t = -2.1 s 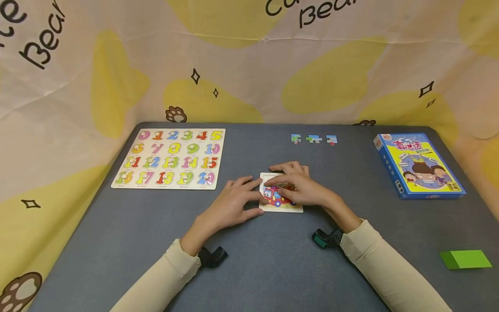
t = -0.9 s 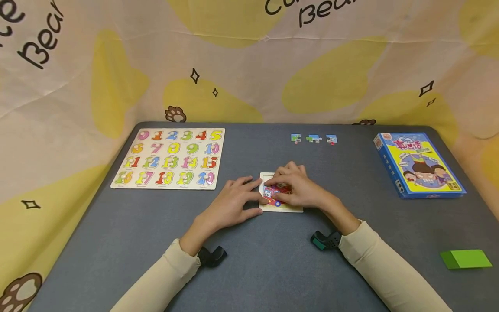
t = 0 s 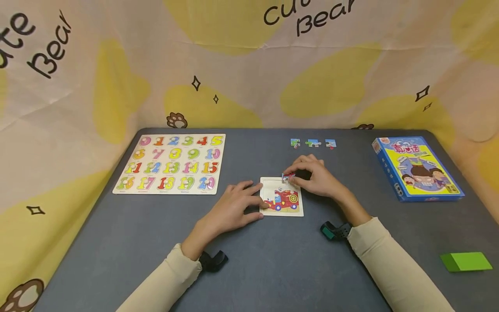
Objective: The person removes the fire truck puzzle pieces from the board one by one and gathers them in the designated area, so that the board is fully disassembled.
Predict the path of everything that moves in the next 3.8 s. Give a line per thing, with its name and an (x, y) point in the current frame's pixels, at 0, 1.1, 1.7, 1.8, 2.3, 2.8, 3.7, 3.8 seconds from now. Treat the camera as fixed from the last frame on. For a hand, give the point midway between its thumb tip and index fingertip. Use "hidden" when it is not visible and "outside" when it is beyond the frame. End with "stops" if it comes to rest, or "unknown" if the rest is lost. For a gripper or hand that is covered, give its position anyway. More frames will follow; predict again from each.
red and blue truck front puzzle piece: (287, 179) (297, 164) (297, 157) stops
right hand: (284, 178) (297, 163) (298, 157) (297, 156) (297, 154) (297, 154) (280, 188) (278, 191)

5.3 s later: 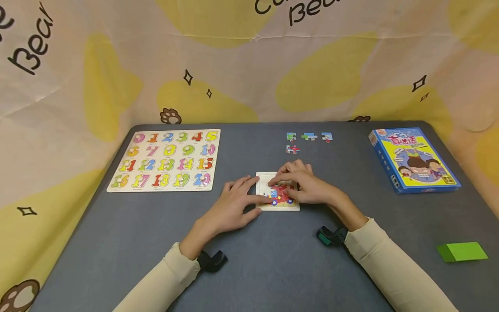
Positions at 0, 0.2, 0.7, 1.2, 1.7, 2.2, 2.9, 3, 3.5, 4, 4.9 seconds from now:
red truck cab puzzle piece: (276, 192) (276, 192) (276, 191) (277, 191) (278, 186) (291, 176) (307, 162) (308, 161) (310, 154) stops
right hand: (275, 188) (273, 189) (271, 190) (272, 191) (274, 185) (286, 174) (303, 160) (304, 158) (306, 152) (311, 150) (313, 148)

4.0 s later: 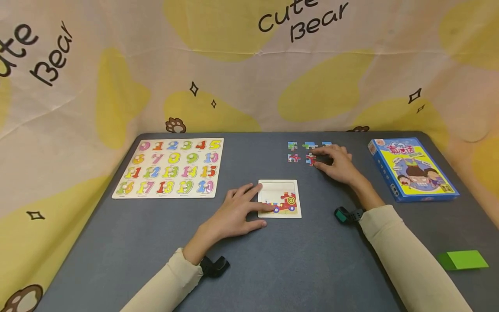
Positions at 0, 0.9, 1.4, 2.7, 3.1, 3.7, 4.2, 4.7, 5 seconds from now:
right hand: (311, 158) (313, 156) (313, 159) (286, 197) stops

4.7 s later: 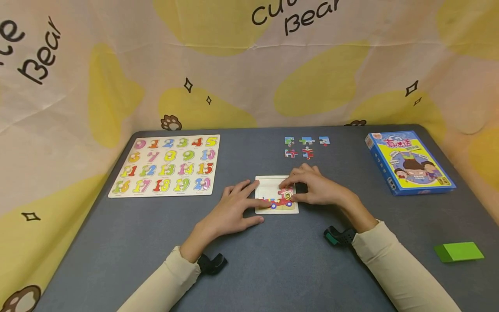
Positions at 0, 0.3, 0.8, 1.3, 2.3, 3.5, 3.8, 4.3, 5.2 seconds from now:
red puzzle piece with yellow hose reel: (287, 193) (287, 191) (292, 185) (306, 175) (325, 158) (326, 155) stops
left hand: (264, 213) (264, 213) (264, 213) (264, 213) (264, 213) (264, 213) (264, 213) (263, 213) (257, 203)
right hand: (283, 194) (283, 193) (288, 186) (303, 175) (323, 158) (326, 153) (326, 152) (326, 150) (293, 174)

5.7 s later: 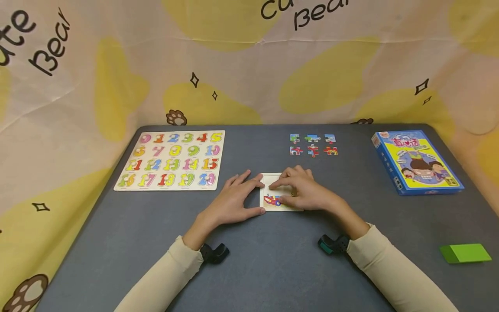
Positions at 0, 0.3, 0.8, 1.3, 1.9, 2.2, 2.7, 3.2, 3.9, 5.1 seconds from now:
red and tan truck bumper puzzle piece: (269, 201) (269, 201) (269, 201) (269, 200) (269, 199) (269, 199) (272, 195) (291, 176) (297, 165) (296, 164)
right hand: (272, 196) (269, 197) (270, 197) (270, 197) (268, 201) (267, 201) (271, 196) (288, 177) (295, 165) (296, 165)

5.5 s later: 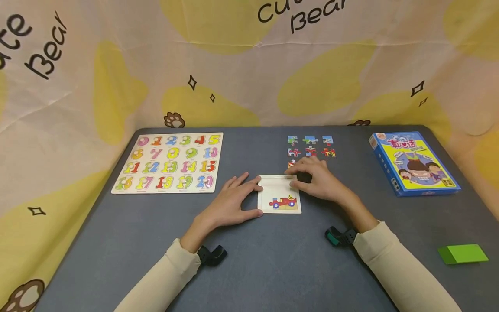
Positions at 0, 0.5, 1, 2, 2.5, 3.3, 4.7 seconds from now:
red puzzle piece with blue wheel: (278, 205) (278, 205) (278, 204) (279, 205) (278, 203) (278, 204) (314, 171)
right hand: (285, 181) (277, 202) (278, 202) (278, 203) (277, 204) (276, 204) (310, 171)

